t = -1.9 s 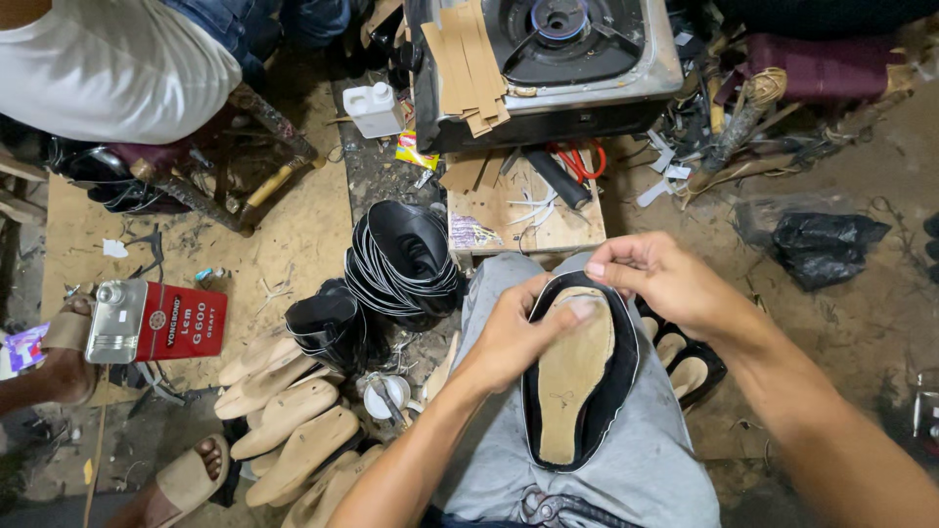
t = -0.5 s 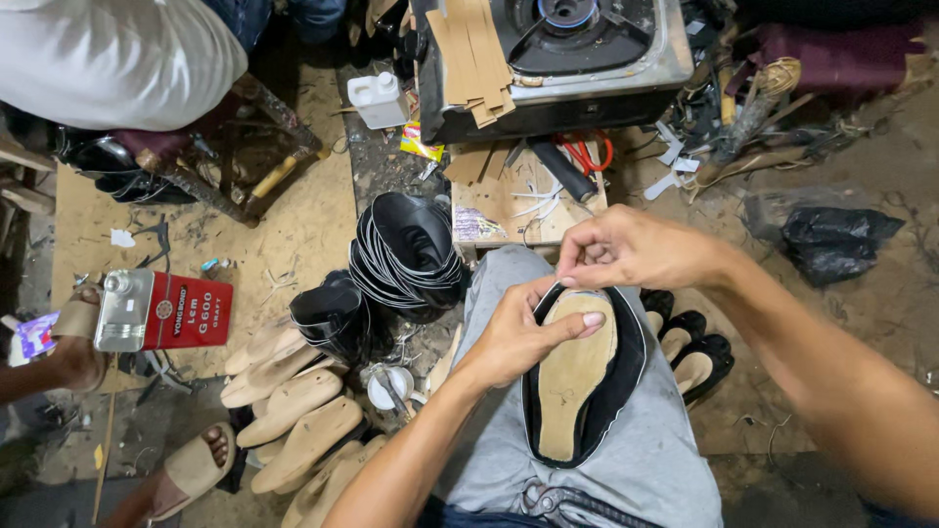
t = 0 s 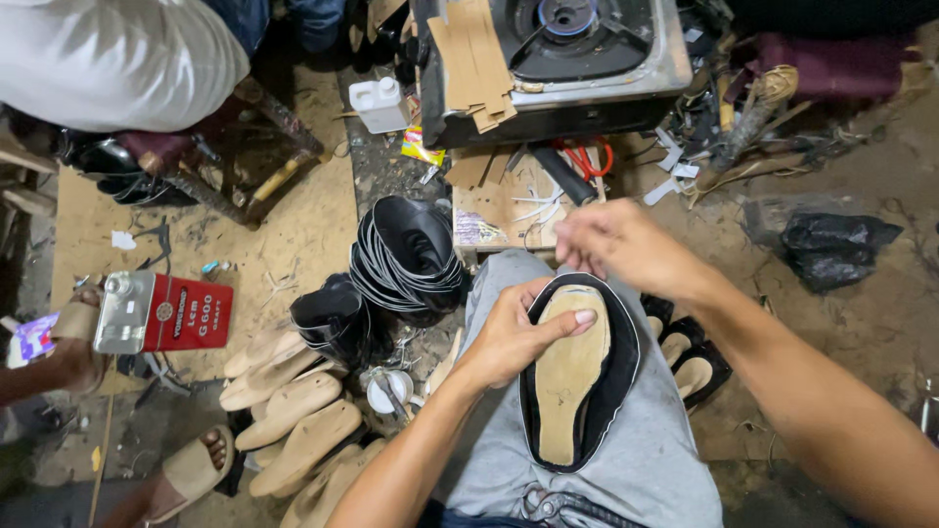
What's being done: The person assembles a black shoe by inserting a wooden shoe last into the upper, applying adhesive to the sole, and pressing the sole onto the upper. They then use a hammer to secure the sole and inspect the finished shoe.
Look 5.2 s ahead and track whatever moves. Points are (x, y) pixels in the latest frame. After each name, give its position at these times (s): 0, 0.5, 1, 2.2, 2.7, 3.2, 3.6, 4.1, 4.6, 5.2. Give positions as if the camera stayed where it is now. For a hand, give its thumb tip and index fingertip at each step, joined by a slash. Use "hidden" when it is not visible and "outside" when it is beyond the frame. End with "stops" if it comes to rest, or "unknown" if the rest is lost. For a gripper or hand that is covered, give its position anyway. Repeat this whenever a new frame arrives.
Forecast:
black leather shoe upper: (616, 374) (617, 379) (619, 391) (618, 402) (620, 407) (587, 331) (584, 381) (537, 371) (514, 410) (586, 426)
wooden shoe last: (568, 374) (569, 382) (571, 396) (568, 408) (573, 413) (550, 391) (554, 403) (764, 329) (559, 342) (575, 334)
left hand: (589, 318)/(592, 300) (590, 333)/(590, 314) (592, 358)/(596, 335) (585, 376)/(589, 349) (590, 382)/(594, 359) (515, 315)/(543, 335) (510, 321)/(531, 341) (477, 368)/(492, 338) (440, 425)/(455, 375) (355, 395)/(354, 379)
right hand: (558, 233)/(557, 253) (552, 276)/(549, 276) (552, 320)/(557, 320) (582, 328)/(572, 328) (605, 300)/(589, 313) (521, 421)/(572, 333) (543, 417)/(570, 356) (833, 360)/(824, 308) (547, 352)/(564, 295) (610, 387)/(607, 352)

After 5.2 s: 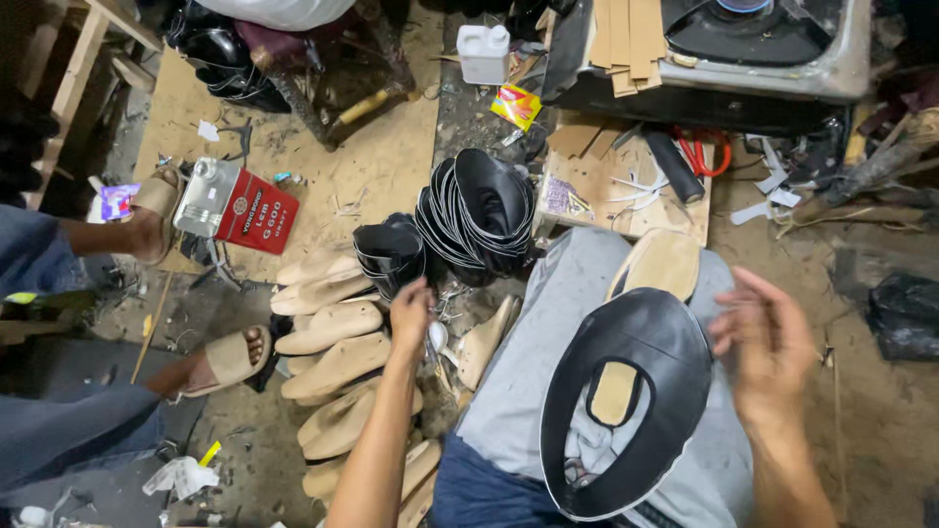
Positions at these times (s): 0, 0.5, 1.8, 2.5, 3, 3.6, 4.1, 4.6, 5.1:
small glue cup: (434, 340) (446, 320) (643, 360) (635, 342) (672, 334) (687, 308) (655, 282) (638, 275) (621, 254)
round white lid: (434, 336) (447, 316) (638, 349) (633, 333) (727, 294) (709, 268) (653, 242) (636, 242) (621, 239)
glue brush: hidden hidden (506, 343) (530, 349) (562, 274) (598, 244) (576, 235) (564, 239) (555, 248)
left hand: (430, 277)/(428, 266) (481, 310)/(409, 304) (551, 336)/(542, 259) (649, 394)/(603, 261) (690, 370)/(613, 228) (697, 347)/(651, 249) (670, 313)/(616, 227) (654, 304)/(599, 222) (634, 286)/(581, 210)
right hand: (745, 302)/(743, 272) (774, 303)/(762, 287) (658, 409)/(645, 317) (661, 410)/(655, 338) (737, 318)/(715, 276) (774, 229)/(733, 172) (714, 293)/(694, 276) (715, 292)/(683, 262) (713, 287)/(679, 268)

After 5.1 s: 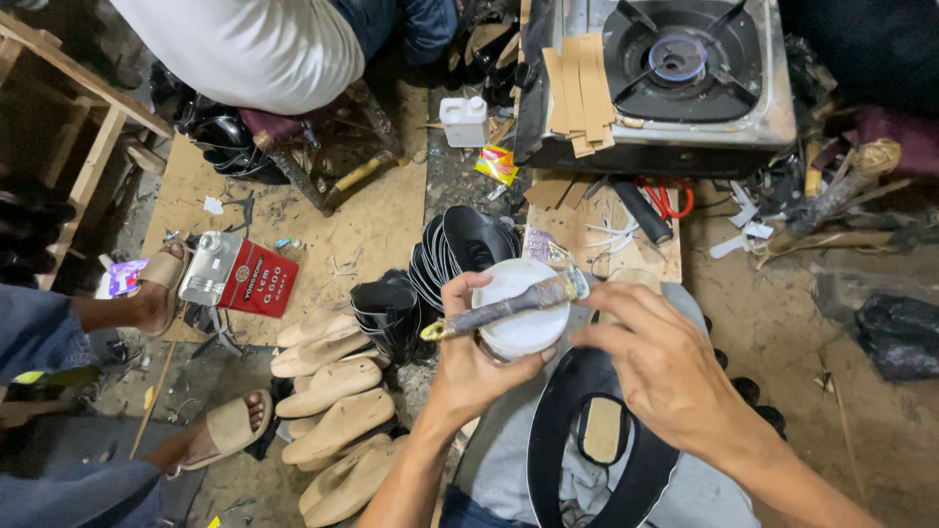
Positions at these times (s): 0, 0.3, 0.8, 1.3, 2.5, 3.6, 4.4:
black leather shoe upper: (602, 425) (602, 425) (602, 425) (621, 390) (529, 402) (503, 406) (499, 399)
small glue cup: (519, 323) (481, 315) (430, 358) (434, 352) (464, 401) stops
round white lid: (519, 307) (479, 299) (430, 353) (434, 347) (464, 397) stops
glue brush: (505, 307) (462, 305) (425, 360) (429, 353) hidden hidden hidden
left hand: (547, 353)/(486, 277) (514, 340)/(448, 283) (456, 352)/(390, 345) (454, 336)/(398, 335) (583, 397)/(589, 422) (555, 372)/(562, 394) (547, 373)/(561, 379)
right hand: (622, 351)/(582, 333) (668, 308)/(640, 291) (659, 326)/(684, 268) (640, 351)/(682, 294) (857, 411)/(699, 381) (791, 446)/(672, 381) (759, 471)/(672, 398)

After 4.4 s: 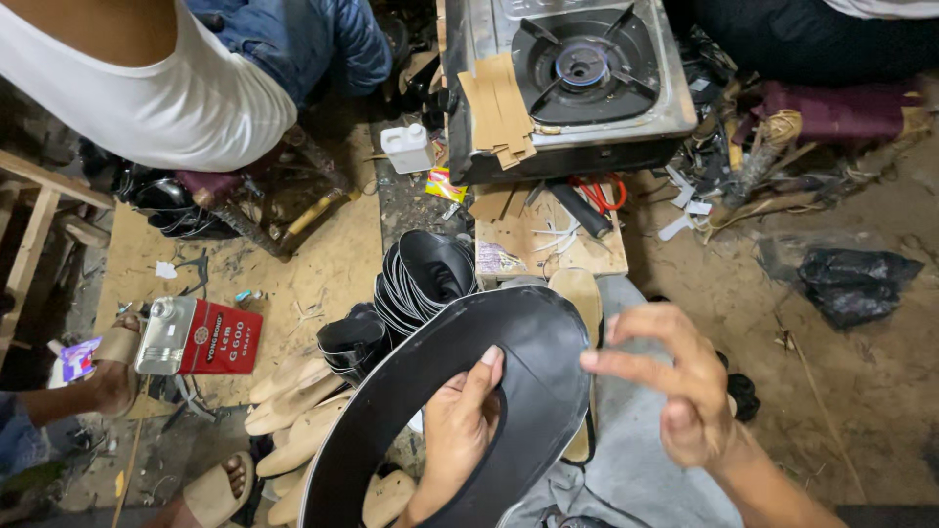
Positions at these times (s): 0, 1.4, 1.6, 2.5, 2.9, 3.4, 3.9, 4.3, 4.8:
black leather shoe upper: (455, 403) (531, 404) (522, 402) (534, 402) (559, 375) (423, 313) (428, 287) (429, 289) (428, 269)
left hand: (485, 361)/(500, 365) (448, 371)/(502, 333) (444, 368)/(517, 346) (468, 375)/(523, 358) (483, 387)/(548, 364) (394, 332)/(401, 307) (395, 304)/(411, 279) (390, 312)/(420, 283) (400, 278)/(428, 269)
right hand: (674, 406)/(593, 355) (565, 377)/(576, 286) (576, 350)/(557, 304) (609, 273)/(588, 239) (612, 285)/(647, 214) (652, 308)/(673, 285) (639, 301)/(661, 273) (631, 298)/(659, 274) (628, 301)/(656, 271)

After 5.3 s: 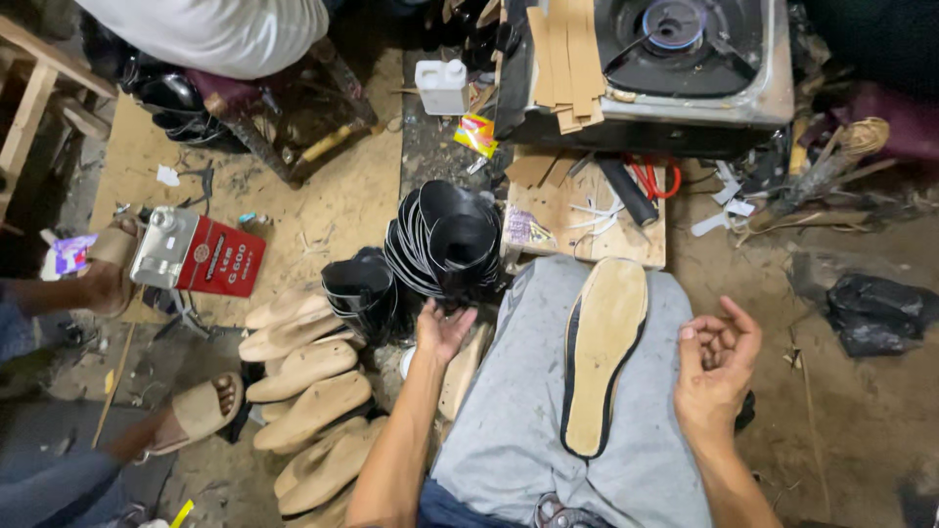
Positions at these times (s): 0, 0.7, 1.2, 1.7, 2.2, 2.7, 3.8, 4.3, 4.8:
black leather shoe upper: (459, 230) (459, 230) (459, 230) (459, 230) (459, 230) (459, 230) (380, 230) stops
wooden shoe last: (603, 352) (606, 411) (614, 399) (615, 364) (595, 355) (626, 335) (615, 323) stops
left hand: (432, 285)/(456, 288) (620, 347)/(641, 322) (655, 412)/(659, 362) (713, 431)/(746, 352) (711, 411)/(737, 349) (544, 276)/(510, 216) (417, 235)/(369, 223) (446, 194)/(438, 195) (429, 213)/(427, 224)
right hand: (687, 330)/(725, 303) (775, 373)/(813, 334) (663, 419)/(728, 359) (723, 411)/(839, 353) (718, 394)/(814, 344) (731, 351)/(788, 331) (731, 333)/(757, 308) (721, 316)/(748, 297) (735, 312)/(756, 293)

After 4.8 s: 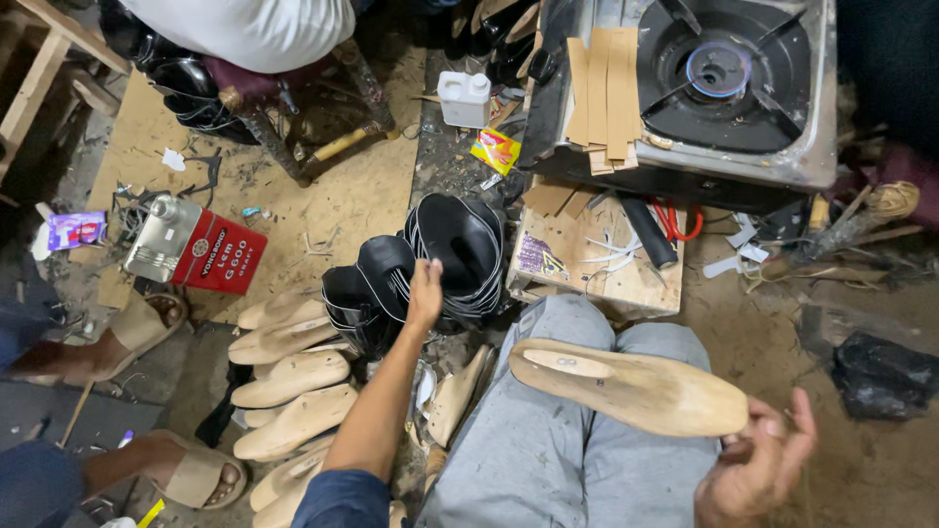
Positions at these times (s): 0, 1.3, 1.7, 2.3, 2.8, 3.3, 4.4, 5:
black leather shoe upper: (389, 274) (384, 340) stops
wooden shoe last: (628, 387) hidden (408, 365) (394, 372) (442, 374) (634, 430) (584, 391) (584, 391)
black insole with yellow logo: hidden hidden (419, 383) (419, 383) (535, 403) (604, 419) (542, 360) (542, 360)
left hand: (442, 252)/(439, 262) (459, 291)/(465, 260) (446, 343)/(414, 313) (423, 358)/(419, 306) (477, 424)/(440, 285) (670, 483)/(670, 386) (471, 281)/(474, 268) (484, 233)/(478, 201)
right hand: (779, 420)/(803, 398) (524, 341)/(525, 294) (612, 361)/(617, 335) (623, 365)/(624, 347) (514, 410)/(511, 393) (713, 441)/(742, 411) (467, 235)/(474, 239) (470, 247)/(472, 253)

